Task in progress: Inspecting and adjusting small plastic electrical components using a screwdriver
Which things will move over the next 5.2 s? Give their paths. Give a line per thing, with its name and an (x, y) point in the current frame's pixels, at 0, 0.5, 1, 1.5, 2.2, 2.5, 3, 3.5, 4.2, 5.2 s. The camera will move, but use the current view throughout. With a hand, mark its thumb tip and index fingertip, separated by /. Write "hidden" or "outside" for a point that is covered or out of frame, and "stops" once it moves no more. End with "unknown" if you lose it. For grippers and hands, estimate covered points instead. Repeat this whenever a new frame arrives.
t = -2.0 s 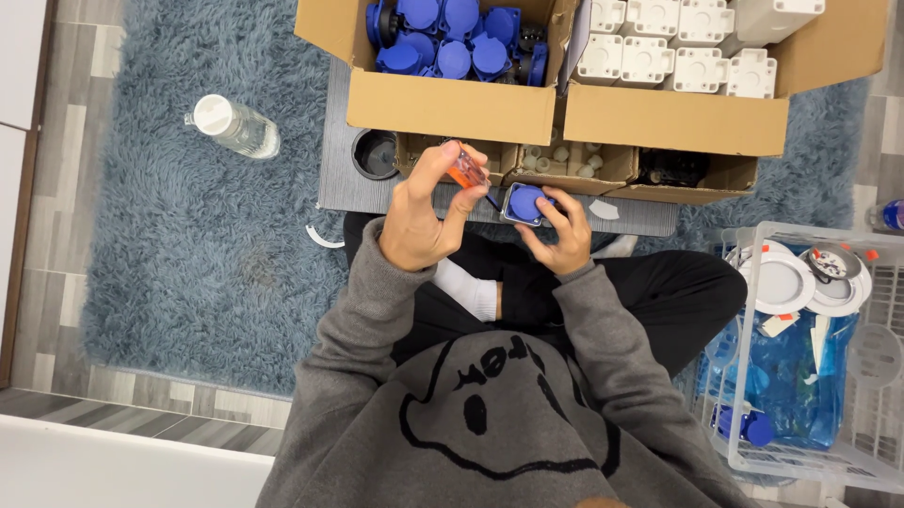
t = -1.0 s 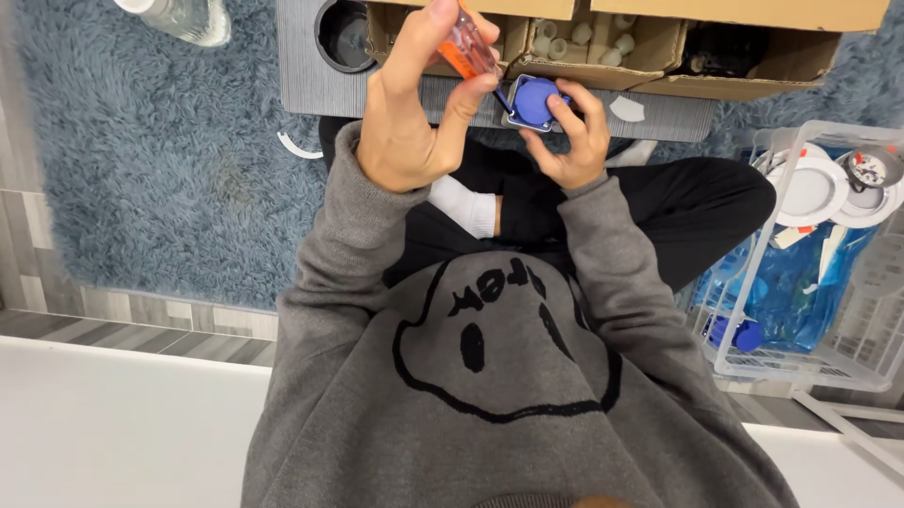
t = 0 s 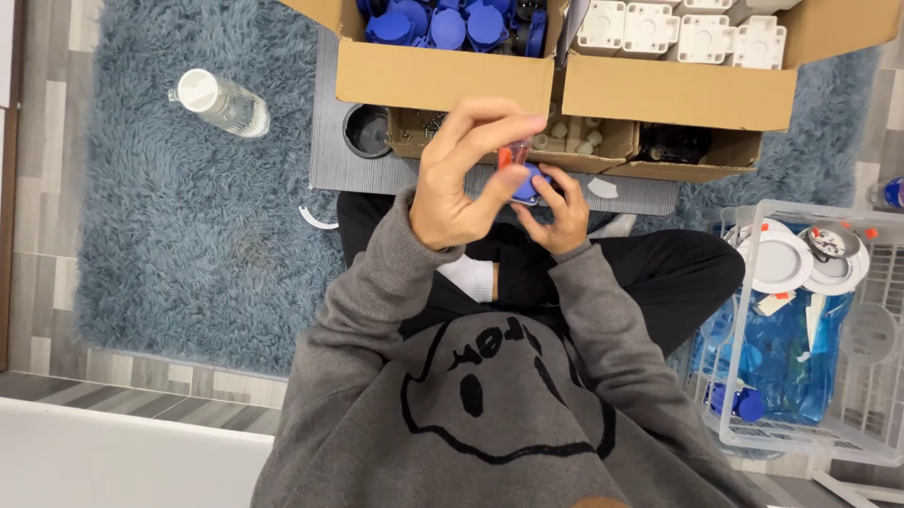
orange-handled screwdriver: (514, 154) (512, 161) (514, 159) (517, 161) (516, 163) (517, 157) (512, 152) (515, 149) (502, 158) (504, 173)
left hand: (522, 162)/(539, 118) (523, 165)/(540, 115) (536, 168)/(540, 118) (538, 171)/(539, 117) (541, 177)/(539, 120) (527, 162)/(536, 122) (522, 156)/(528, 115) (522, 162)/(528, 114) (512, 165)/(529, 121) (535, 188)/(529, 132)

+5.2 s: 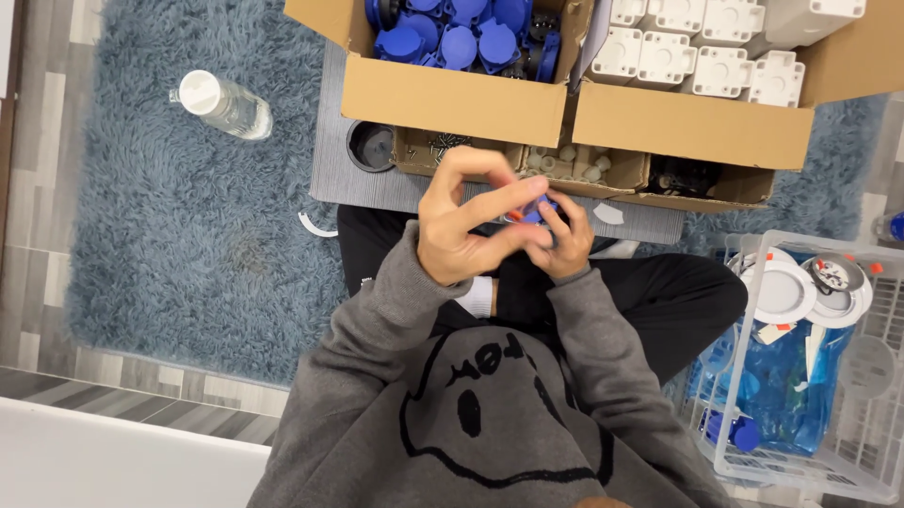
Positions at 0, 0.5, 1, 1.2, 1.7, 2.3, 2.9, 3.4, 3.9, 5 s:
orange-handled screwdriver: (514, 214) (524, 215) (531, 220) (530, 219) (529, 216) (534, 210) (528, 219) (530, 221) (534, 219) (539, 212)
left hand: (545, 231)/(542, 176) (553, 226)/(552, 178) (548, 228)/(555, 190) (552, 223)/(555, 188) (540, 213)/(553, 182) (527, 207)/(559, 177) (536, 217)/(559, 180) (552, 232)/(560, 183) (553, 223)/(562, 180) (539, 214)/(569, 179)

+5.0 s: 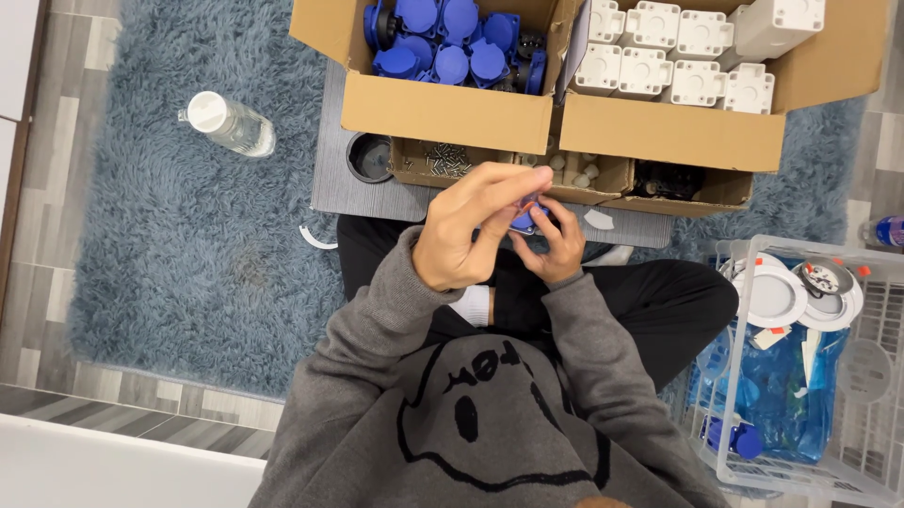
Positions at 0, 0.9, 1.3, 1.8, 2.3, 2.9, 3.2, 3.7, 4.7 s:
orange-handled screwdriver: (525, 206) (527, 215) (529, 208) (526, 207) (521, 211) (524, 203) (529, 203) (527, 204) (400, 170)
left hand: (525, 208)/(552, 174) (534, 217)/(552, 183) (531, 214)/(554, 181) (524, 211)/(549, 178) (537, 219)/(544, 174) (534, 212)/(541, 170) (539, 220)/(548, 173) (534, 218)/(545, 170) (423, 171)/(364, 164)

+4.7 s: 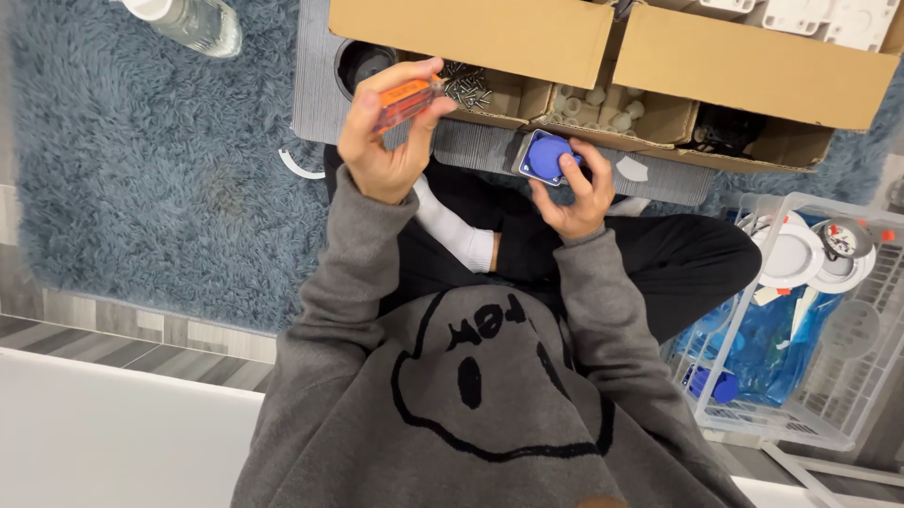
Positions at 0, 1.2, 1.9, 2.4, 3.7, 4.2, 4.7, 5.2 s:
orange-handled screwdriver: (417, 102) (363, 147) (340, 142) (410, 104) (414, 117) (345, 129) (333, 129) (357, 158)
small dark screw: hidden hidden hidden hidden hidden (517, 98) (512, 90) (532, 124)
left hand: (444, 102)/(372, 95) (401, 155)/(274, 174) (377, 146)/(220, 171) (454, 113)/(399, 76) (450, 123)/(357, 91) (384, 135)/(205, 129) (370, 137)/(186, 134) (375, 172)/(200, 158)
right hand: (535, 176)/(564, 159) (541, 177)/(571, 152) (523, 154)/(541, 127) (520, 135)/(532, 110) (535, 161)/(547, 138) (513, 105)/(533, 63) (521, 89)/(519, 70) (552, 128)/(547, 118)

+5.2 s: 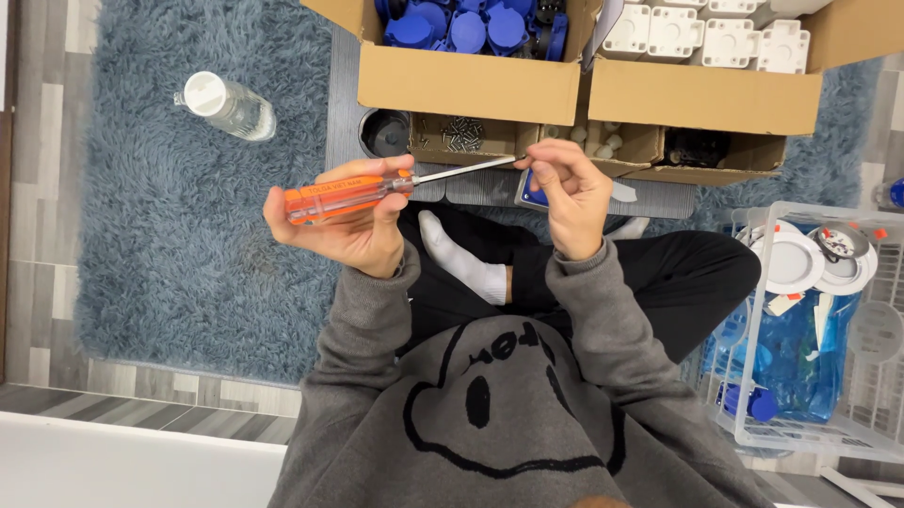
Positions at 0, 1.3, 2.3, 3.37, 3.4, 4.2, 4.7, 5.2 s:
orange-handled screwdriver: (384, 188) (395, 189) (412, 175) (448, 140) (451, 140) (556, 129) (545, 130) (550, 138)
left hand: (398, 198)/(268, 195) (412, 197)/(285, 189) (433, 181)/(317, 162) (474, 154)/(403, 112) (478, 152)/(409, 108) (588, 143)/(577, 96) (571, 133)/(574, 92) (560, 138)/(578, 95)
right hand: (538, 159)/(533, 151) (539, 168)/(545, 157) (513, 197)/(517, 196) (526, 206)/(537, 216) stops

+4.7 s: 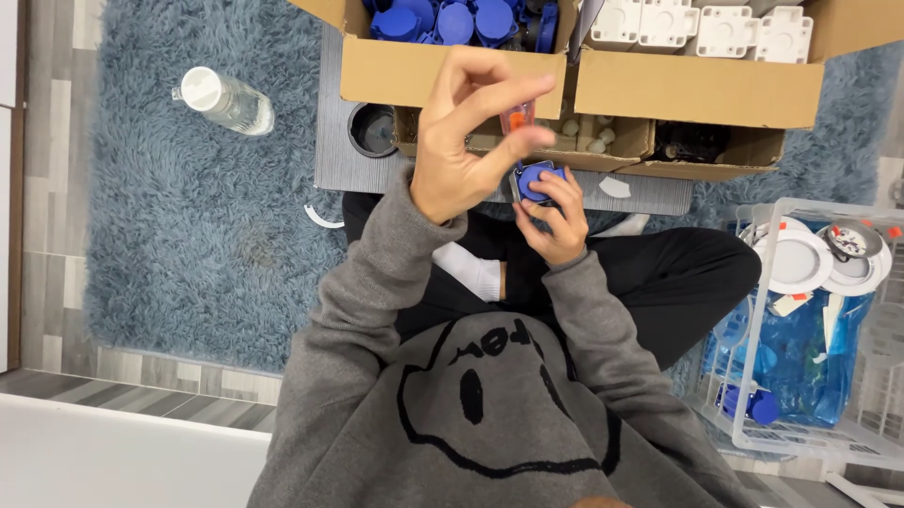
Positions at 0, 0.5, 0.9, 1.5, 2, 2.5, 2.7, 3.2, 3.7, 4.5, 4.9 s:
left hand: (546, 125)/(545, 82) (533, 130)/(550, 85) (506, 110)/(546, 79) (517, 126)/(548, 83) (512, 120)/(547, 74) (511, 129)/(547, 85) (534, 135)/(542, 81) (539, 139)/(539, 82) (541, 139)/(544, 82) (528, 128)/(557, 84) (543, 133)/(553, 79)

